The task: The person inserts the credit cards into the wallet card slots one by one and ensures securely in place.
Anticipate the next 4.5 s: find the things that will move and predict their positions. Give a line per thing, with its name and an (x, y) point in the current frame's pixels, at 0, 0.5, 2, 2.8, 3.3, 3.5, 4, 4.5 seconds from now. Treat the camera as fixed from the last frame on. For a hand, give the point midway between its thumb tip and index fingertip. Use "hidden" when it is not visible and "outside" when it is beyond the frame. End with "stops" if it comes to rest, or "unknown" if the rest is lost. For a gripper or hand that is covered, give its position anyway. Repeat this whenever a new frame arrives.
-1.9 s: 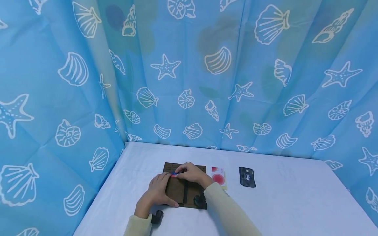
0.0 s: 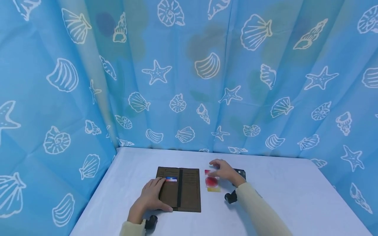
red and white card: (211, 178) (210, 178) (207, 169) (204, 165) (196, 163) (191, 164) (183, 164) (176, 165)
right hand: (210, 168) (209, 172) (208, 165) (207, 157) (199, 155) (196, 157) (189, 156) (182, 157)

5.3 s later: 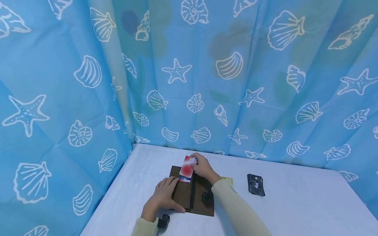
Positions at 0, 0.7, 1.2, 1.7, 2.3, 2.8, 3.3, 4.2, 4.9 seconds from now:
red and white card: (188, 167) (187, 168) (186, 169) (186, 171) (185, 172) (185, 172) (184, 175) stops
right hand: (193, 159) (191, 160) (191, 162) (190, 165) (189, 168) (189, 170) (188, 172) (188, 177) (187, 178)

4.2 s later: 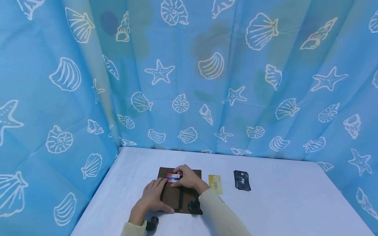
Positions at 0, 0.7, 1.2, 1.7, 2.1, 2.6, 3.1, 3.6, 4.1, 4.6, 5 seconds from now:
right hand: (176, 177) (176, 178) (176, 178) (175, 178) (176, 179) (180, 177) (187, 175) (197, 172) (207, 172) (212, 173) (215, 175)

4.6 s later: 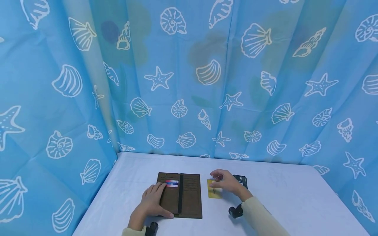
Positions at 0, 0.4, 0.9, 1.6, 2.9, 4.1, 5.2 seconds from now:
yellow card: (214, 188) (214, 188) (214, 189) (213, 190) (213, 177) (208, 166) (194, 162)
right hand: (211, 177) (213, 179) (213, 183) (213, 184) (216, 169) (211, 159) (197, 155)

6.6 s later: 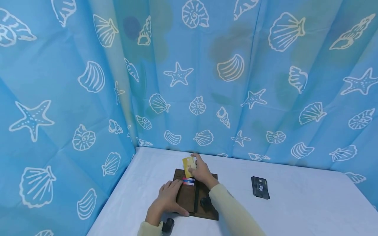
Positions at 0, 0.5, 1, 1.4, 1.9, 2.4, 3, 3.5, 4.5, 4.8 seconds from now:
yellow card: (190, 167) (190, 168) (189, 168) (189, 168) (190, 169) (190, 171) (190, 173) (189, 175) stops
right hand: (193, 159) (193, 160) (193, 160) (193, 160) (195, 163) (195, 166) (194, 170) (193, 172) stops

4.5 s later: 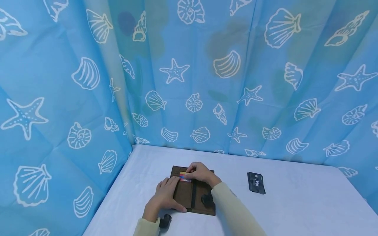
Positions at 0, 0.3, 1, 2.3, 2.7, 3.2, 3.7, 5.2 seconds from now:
black VIP card: (256, 183) (256, 183) (256, 183) (256, 183) (258, 184) (258, 184) (258, 183) (269, 176)
right hand: (189, 173) (190, 171) (220, 171) (256, 180) (256, 183) (257, 184) (257, 183) (271, 177)

